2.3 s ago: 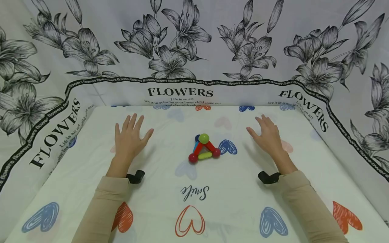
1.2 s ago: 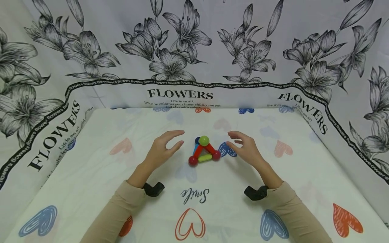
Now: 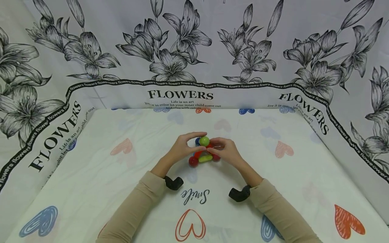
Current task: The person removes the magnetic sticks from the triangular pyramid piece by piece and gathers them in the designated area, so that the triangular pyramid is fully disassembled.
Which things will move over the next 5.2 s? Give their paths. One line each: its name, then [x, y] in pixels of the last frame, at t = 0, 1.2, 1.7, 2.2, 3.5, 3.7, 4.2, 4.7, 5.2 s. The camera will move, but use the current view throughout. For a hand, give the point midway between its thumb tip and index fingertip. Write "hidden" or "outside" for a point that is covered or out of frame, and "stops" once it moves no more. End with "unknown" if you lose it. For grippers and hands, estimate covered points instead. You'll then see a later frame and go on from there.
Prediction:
green magnetic ball: [204, 141] [204, 143] [202, 142] [197, 142] [185, 143] [183, 144] [180, 147] [178, 151] [177, 154]
red magnetic stick: [198, 154] [199, 156] [198, 156] [196, 155] [191, 155] [190, 156] [188, 157] [188, 159] [188, 161]
left hand: [202, 142] [202, 144] [200, 144] [195, 143] [183, 144] [181, 145] [178, 149] [176, 152] [175, 156]
right hand: [204, 146] [203, 147] [204, 147] [207, 147] [217, 147] [219, 147] [221, 148] [225, 150] [228, 153]

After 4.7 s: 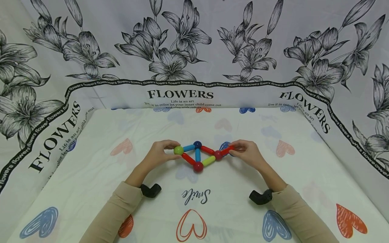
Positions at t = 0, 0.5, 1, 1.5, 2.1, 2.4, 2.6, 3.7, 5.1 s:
right hand: [226, 149] [229, 152] [230, 156] [229, 159] [224, 155] [213, 148] [208, 145] [180, 149] [179, 149]

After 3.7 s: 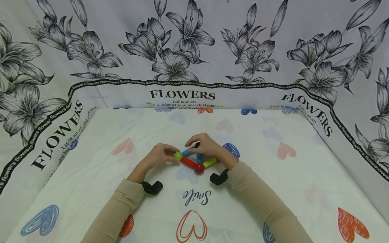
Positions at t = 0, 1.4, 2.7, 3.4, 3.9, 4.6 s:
magnetic stick-and-ball structure: [205, 161] [205, 161] [212, 154] [213, 154] [212, 155] [211, 158]
green magnetic ball: [178, 156] [178, 156] [179, 157] [179, 157] [179, 157] [178, 144]
left hand: [175, 157] [176, 157] [176, 159] [176, 159] [175, 158] [174, 144]
right hand: [182, 150] [180, 149] [179, 161] [179, 162] [180, 164] [180, 165]

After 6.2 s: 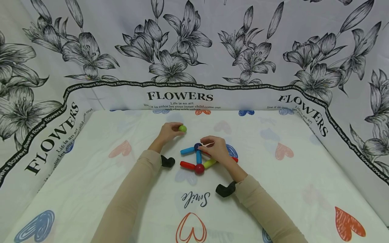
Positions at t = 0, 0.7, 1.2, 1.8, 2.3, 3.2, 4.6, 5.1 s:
blue magnetic stick: [187, 151] [187, 151] [187, 151] [188, 153] [189, 156] [189, 156] [167, 148] [156, 145]
left hand: [179, 128] [181, 128] [174, 128] [176, 142] [184, 152] [184, 157] [162, 149] [152, 145]

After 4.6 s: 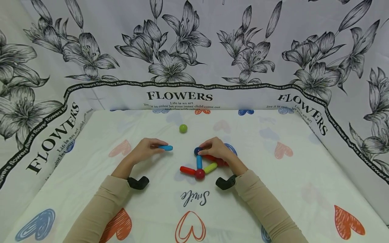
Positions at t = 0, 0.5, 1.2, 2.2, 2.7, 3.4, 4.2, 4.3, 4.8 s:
blue magnetic stick: [166, 147] [155, 144] [147, 143] stops
left hand: [161, 148] [151, 144] [142, 143] [140, 143] [143, 142] [161, 152] [174, 162] [175, 163] [181, 168]
right hand: [194, 151] [194, 151] [194, 151] [194, 151] [194, 151] [194, 151] [199, 154] [199, 157] [195, 173]

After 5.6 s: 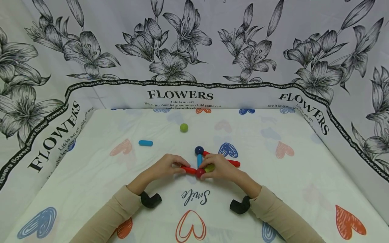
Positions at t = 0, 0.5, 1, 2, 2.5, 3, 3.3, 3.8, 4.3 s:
red magnetic stick: [189, 170] [189, 170] [188, 171] [177, 166] [166, 161] [156, 156] [150, 154] [145, 151] [144, 149]
left hand: [183, 171] [183, 172] [182, 172] [170, 167] [159, 163] [149, 157] [143, 155] [138, 152] [136, 149]

